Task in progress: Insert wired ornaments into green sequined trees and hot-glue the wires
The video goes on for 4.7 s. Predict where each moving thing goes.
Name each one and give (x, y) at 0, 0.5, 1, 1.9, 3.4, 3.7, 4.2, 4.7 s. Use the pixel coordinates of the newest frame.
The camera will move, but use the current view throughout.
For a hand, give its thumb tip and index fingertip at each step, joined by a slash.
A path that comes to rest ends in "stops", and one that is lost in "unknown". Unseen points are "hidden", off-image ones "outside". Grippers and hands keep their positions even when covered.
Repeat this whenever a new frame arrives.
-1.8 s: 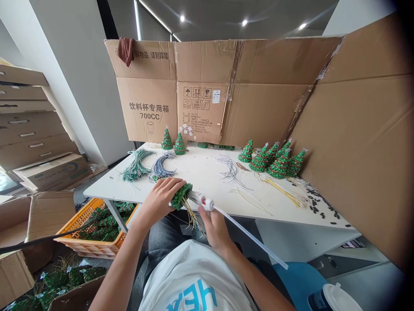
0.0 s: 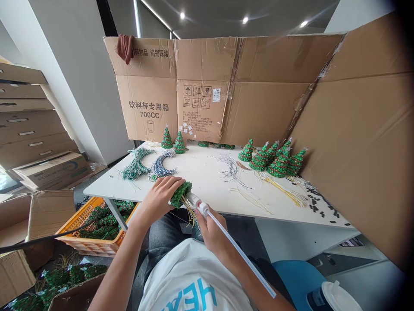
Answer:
green miniature Christmas tree with red garland: (179, 193) (178, 192) (178, 192) (177, 191) (172, 183) (184, 189) (203, 196) (202, 193)
white hot glue gun: (199, 205) (200, 205) (201, 204) (201, 203) (206, 189) (210, 189) stops
left hand: (172, 201)/(187, 181) (173, 200)/(186, 180) (173, 200)/(186, 180) (172, 199)/(184, 179) (184, 193)/(160, 171) (194, 202)/(173, 178) (194, 204)/(207, 201) (180, 195)/(195, 179)
right hand: (197, 209)/(195, 210) (197, 210)/(196, 213) (199, 209)/(195, 208) (199, 210)/(196, 210) (206, 190)/(208, 188) (213, 194)/(202, 204) (226, 199)/(208, 192) (222, 202)/(210, 188)

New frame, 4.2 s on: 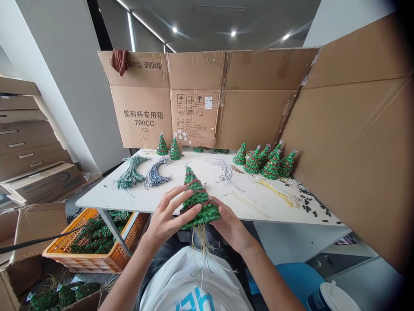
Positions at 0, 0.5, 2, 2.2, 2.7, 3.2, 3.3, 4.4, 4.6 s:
green miniature Christmas tree with red garland: (196, 202) (196, 199) (171, 195) (173, 197) (177, 199) (177, 198) (177, 198) (184, 203) (185, 203)
yellow and white wired ornament: hidden hidden (246, 198) (246, 198) (241, 197) (245, 190) (248, 188) (239, 204) (230, 205)
left hand: (188, 210)/(200, 206) (174, 202)/(188, 186) (169, 188)/(168, 182) (174, 190)/(172, 183) (179, 192)/(175, 188) (178, 191)/(174, 186) (177, 191)/(174, 185) (186, 197)/(182, 190) (187, 197)/(183, 190)
right hand: (218, 204)/(201, 197) (214, 206)/(203, 193) (242, 192)/(244, 190) (240, 195)/(242, 192) (236, 195)/(238, 191) (239, 189)/(241, 184) (244, 186)/(246, 182) (242, 191)/(236, 205) (236, 196)/(229, 207)

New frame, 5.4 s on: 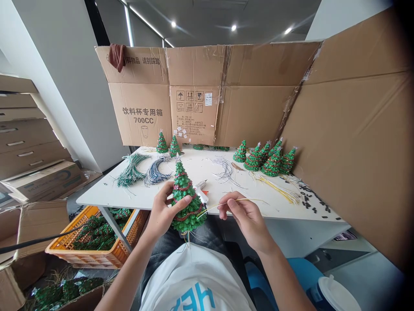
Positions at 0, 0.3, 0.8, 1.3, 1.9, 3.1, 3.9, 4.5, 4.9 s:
green miniature Christmas tree with red garland: (186, 200) (185, 199) (184, 199) (183, 199) (183, 199) (183, 198) (190, 196) (190, 203) (190, 168)
yellow and white wired ornament: (235, 200) (243, 203) (251, 229) (248, 235) (245, 237) (233, 222) (232, 205) (228, 208) (215, 156)
left hand: (189, 195)/(184, 188) (189, 195)/(184, 187) (188, 194)/(183, 186) (187, 194)/(183, 186) (187, 194)/(181, 186) (190, 195)/(182, 185) (193, 186)/(188, 189) (193, 190)/(191, 193) (194, 155)/(193, 162)
right hand: (229, 199)/(220, 206) (228, 201)/(218, 206) (225, 220)/(213, 220) (222, 220)/(211, 218) (223, 221)/(209, 215) (211, 218)/(201, 215) (212, 203)/(204, 200) (205, 206)/(200, 209) (198, 161)/(198, 167)

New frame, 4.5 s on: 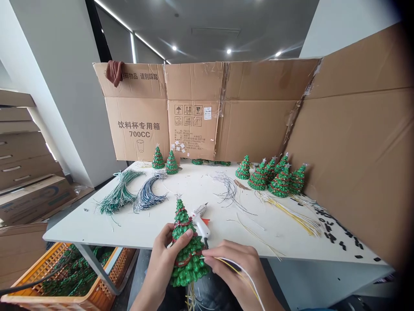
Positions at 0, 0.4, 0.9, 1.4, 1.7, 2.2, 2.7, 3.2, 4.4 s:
green miniature Christmas tree with red garland: (186, 247) (187, 194) (191, 142) (185, 142) (184, 139) (182, 142) (182, 142) (180, 141) (179, 139)
yellow and white wired ornament: (241, 269) (218, 185) (216, 133) (207, 135) (207, 135) (176, 122) (180, 122) (177, 126) (193, 154)
left hand: (190, 229)/(188, 229) (192, 179)/(190, 186) (194, 131)/(194, 137) (190, 132)/(186, 136) (188, 129)/(185, 133) (179, 132)/(180, 131) (180, 130)/(180, 132) (174, 129)/(176, 130) (174, 129)/(174, 130)
right hand: (206, 258)/(200, 264) (196, 189)/(197, 196) (199, 137)/(199, 140) (194, 138)/(193, 143) (195, 138)/(195, 133) (192, 138)/(188, 140) (191, 138)/(191, 147) (193, 143)/(195, 150) (201, 157)/(201, 161)

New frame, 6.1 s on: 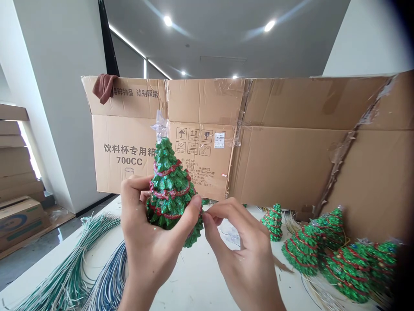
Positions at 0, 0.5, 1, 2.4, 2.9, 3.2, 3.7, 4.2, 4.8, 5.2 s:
green miniature Christmas tree with red garland: (171, 192) (166, 189) (170, 192) (175, 198) (175, 196) (176, 200) (177, 201) (187, 207) stops
left hand: (201, 191)/(163, 188) (199, 197)/(156, 185) (199, 188)/(161, 187) (192, 187)/(169, 178) (194, 187)/(167, 179) (176, 178)/(171, 181) (170, 176)/(170, 183) (181, 179)/(180, 185) stops
right hand: (207, 213)/(205, 223) (201, 213)/(196, 224) (207, 208)/(205, 217) (216, 219)/(209, 223) (214, 216)/(209, 223) (221, 215)/(213, 210) (194, 218)/(187, 214) (202, 219)/(202, 240) (203, 215)/(203, 233) (203, 213)/(200, 223)

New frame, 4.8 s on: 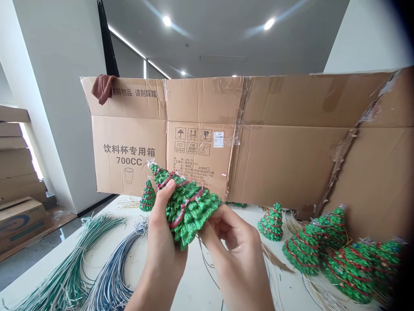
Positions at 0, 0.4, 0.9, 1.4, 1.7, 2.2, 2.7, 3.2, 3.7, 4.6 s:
green miniature Christmas tree with red garland: (184, 206) (186, 208) (189, 209) (190, 210) (186, 207) (180, 201) (176, 198) (177, 200) (176, 198) (175, 198)
right hand: (199, 214)/(200, 232) (200, 212)/(196, 223) (204, 212)/(198, 223) (205, 212)/(202, 219) (201, 211)/(194, 208) (205, 207)/(199, 215) (209, 207)/(204, 215) (210, 215)/(202, 223) (208, 216)/(196, 217) (208, 217)/(197, 216)

